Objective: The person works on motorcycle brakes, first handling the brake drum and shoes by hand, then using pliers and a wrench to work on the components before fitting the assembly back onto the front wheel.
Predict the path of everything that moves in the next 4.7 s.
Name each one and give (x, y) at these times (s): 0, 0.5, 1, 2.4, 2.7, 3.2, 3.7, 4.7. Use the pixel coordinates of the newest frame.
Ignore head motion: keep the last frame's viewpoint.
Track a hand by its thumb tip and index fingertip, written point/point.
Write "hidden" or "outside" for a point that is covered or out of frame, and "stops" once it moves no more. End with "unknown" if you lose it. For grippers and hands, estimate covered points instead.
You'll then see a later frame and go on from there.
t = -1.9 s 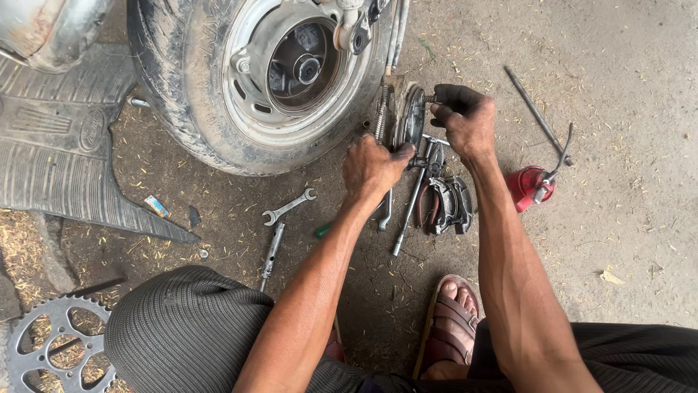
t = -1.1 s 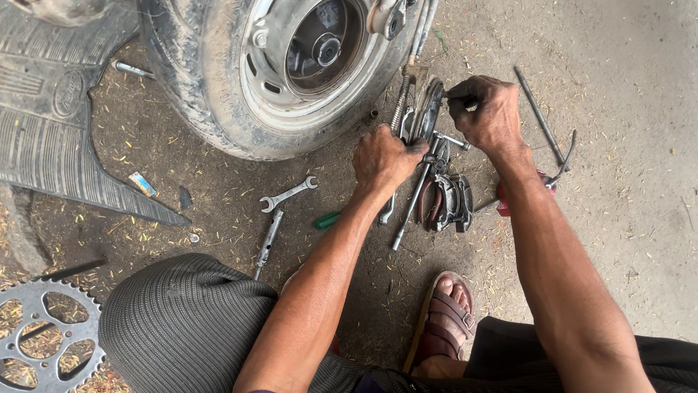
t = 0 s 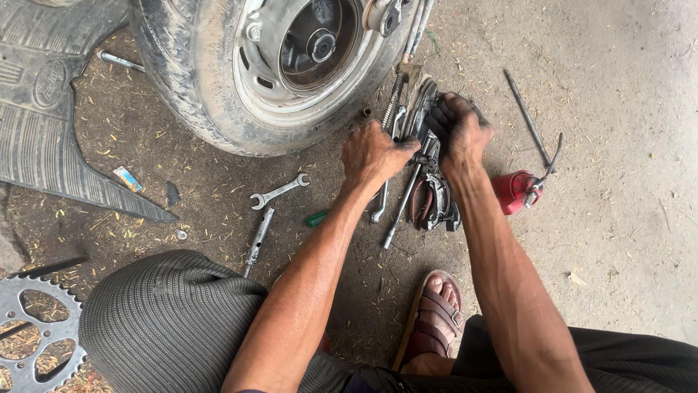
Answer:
round brake backing plate: (421, 111) (419, 111) (419, 113) (410, 113) (410, 111) (419, 117) (418, 120) (394, 114)
left hand: (420, 146)/(381, 138) (418, 146)/(382, 141) (416, 147)/(383, 141) (407, 142)/(367, 138) (407, 139)/(369, 136) (410, 141)/(369, 139) (408, 144)/(380, 148) (374, 139)/(346, 113)
right hand: (453, 100)/(447, 96) (447, 102)/(448, 95) (449, 96)/(442, 98) (477, 111)/(469, 106) (447, 95)/(443, 94) (465, 70)/(464, 74) (463, 104)/(471, 93) (459, 159)/(459, 158)

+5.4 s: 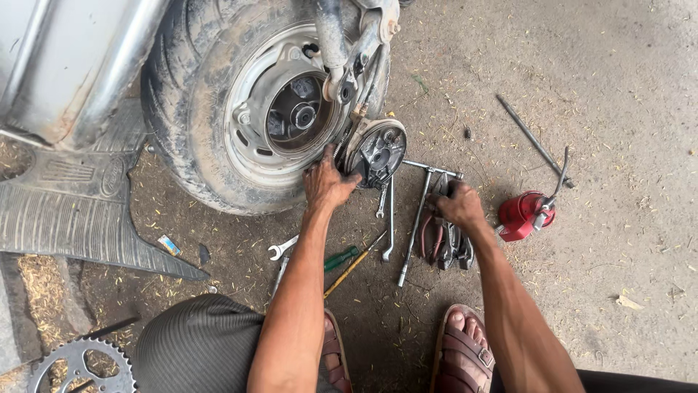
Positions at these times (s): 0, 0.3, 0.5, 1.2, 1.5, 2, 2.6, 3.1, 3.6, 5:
round brake backing plate: (376, 152) (380, 158) (382, 157) (376, 150) (406, 134) (408, 141) (406, 143) (403, 149) (403, 148) (409, 150)
red-handled pliers: (435, 218) (451, 180) (446, 162) (418, 154) (439, 148) (436, 174) (410, 168) (415, 150) (410, 145) (414, 154)
curved brake shoe: (466, 245) (467, 233) (455, 234) (464, 218) stops
left hand: (362, 179)/(327, 140) (362, 180)/(331, 142) (366, 181)/(332, 147) (359, 173)/(330, 142) (389, 145)/(405, 123) (411, 141)/(402, 121) stops
right hand: (434, 195)/(439, 195) (464, 170)/(462, 156) (444, 151)/(447, 146) (411, 151)/(418, 154) (424, 145)/(428, 152) (431, 189)/(426, 186) (417, 179)/(419, 173) (419, 164)/(428, 152) (417, 159)/(426, 147) (407, 173)/(409, 184)

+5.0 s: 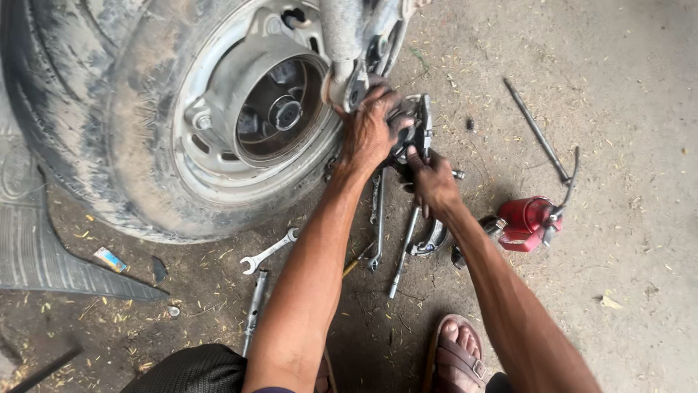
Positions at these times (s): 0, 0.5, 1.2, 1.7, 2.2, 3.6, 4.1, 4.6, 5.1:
red-handled pliers: (423, 144) (420, 157) (434, 154) (431, 158) (429, 161) (433, 158) (438, 158) (434, 161) (440, 162)
left hand: (408, 119)/(398, 95) (411, 123)/(399, 97) (412, 122)/(397, 98) (409, 122)/(396, 98) (409, 120)/(396, 99) (398, 129)/(394, 103) (394, 132)/(390, 100) (402, 129)/(396, 103) (401, 127)/(398, 105)
right hand: (403, 158)/(403, 170) (416, 168)/(410, 180) (430, 162)/(436, 169) (425, 164)/(425, 181) (425, 169)/(416, 183) (427, 164)/(435, 157) (427, 169)/(429, 175) (423, 175)/(420, 180) (429, 171)/(435, 187)

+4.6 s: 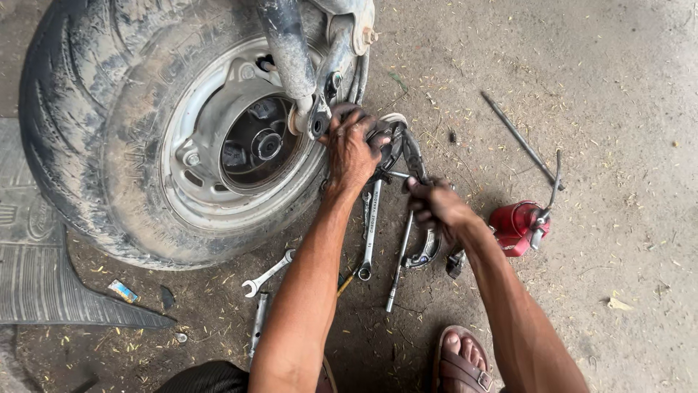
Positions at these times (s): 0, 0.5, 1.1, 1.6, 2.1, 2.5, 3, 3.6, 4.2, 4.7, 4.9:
red-handled pliers: (418, 174) (422, 175) (400, 186) (411, 190) (409, 167) (423, 150) (438, 137) (405, 167) (433, 127) (430, 133) (412, 162)
right hand: (409, 188)/(407, 193) (412, 183)/(420, 198) (389, 193)/(387, 208) (388, 201)/(407, 193) (414, 196)/(424, 152) (427, 189)/(431, 141) (438, 170)/(446, 136) (415, 190)/(417, 144) (431, 157)/(444, 119) (439, 171)/(436, 123) (416, 179)/(412, 142)

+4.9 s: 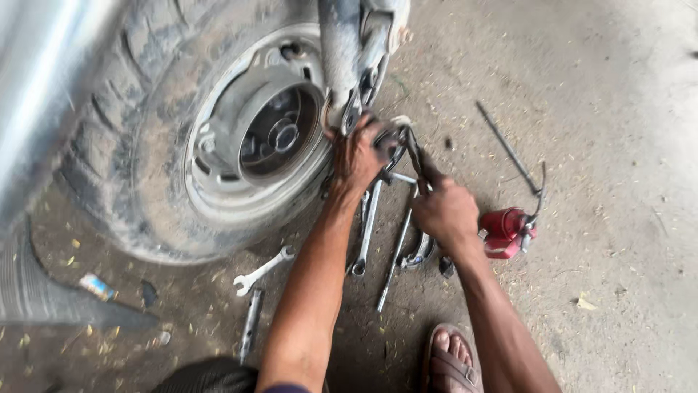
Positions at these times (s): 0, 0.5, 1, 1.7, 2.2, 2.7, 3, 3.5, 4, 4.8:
red-handled pliers: (421, 170) (433, 124) (434, 144) (445, 152) (415, 161) (454, 144) (443, 155) (454, 153) (418, 168) (428, 203)
left hand: (397, 146)/(391, 132) (393, 147)/(385, 131) (396, 145)/(391, 142) (393, 145)/(375, 115) (399, 139)/(363, 93) (397, 147)/(371, 106) (395, 149)/(364, 107) (400, 145)/(368, 103) (397, 140)/(365, 96) (391, 152)/(375, 111)
right hand: (424, 187)/(423, 151) (418, 146)/(429, 140) (405, 159)/(426, 162) (438, 187)/(460, 150) (425, 188)/(427, 146) (451, 164)/(470, 137) (441, 170)/(445, 144) (453, 179)/(466, 140) (428, 198)/(429, 157) (418, 213)/(438, 205)

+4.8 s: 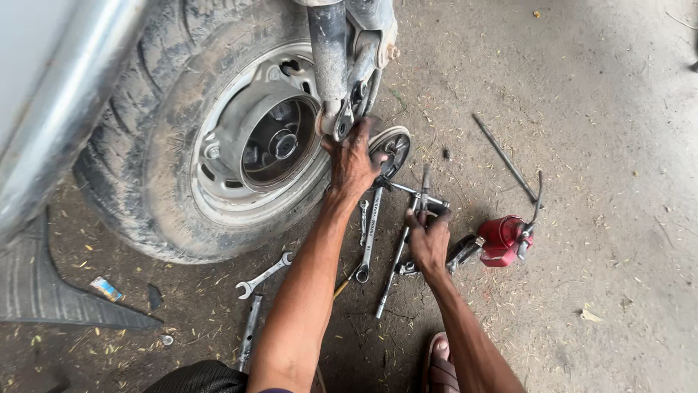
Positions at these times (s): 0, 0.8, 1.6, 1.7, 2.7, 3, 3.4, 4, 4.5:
round brake backing plate: (390, 152) (377, 172) (376, 172) (378, 173) (382, 164) (382, 162) (379, 160) (379, 160) (386, 164)
red-handled pliers: (423, 203) (412, 162) (411, 172) (418, 167) (392, 213) (390, 210) (388, 201) (388, 187) (390, 189)
left hand: (388, 154)/(372, 116) (363, 176)/(342, 147) (384, 164)/(335, 132) (387, 163)/(335, 131) (389, 164)/(353, 141) (391, 164)/(355, 141) (390, 165)/(347, 136) (389, 166)/(345, 137) (384, 177)/(348, 138)
right hand: (413, 212)/(433, 205) (399, 155)/(399, 159) (398, 167)/(393, 167) (400, 165)/(398, 164) (380, 243)/(382, 227) (376, 233)/(380, 222) (372, 222)/(382, 215) (375, 200)/(379, 209) (371, 199)/(373, 220)

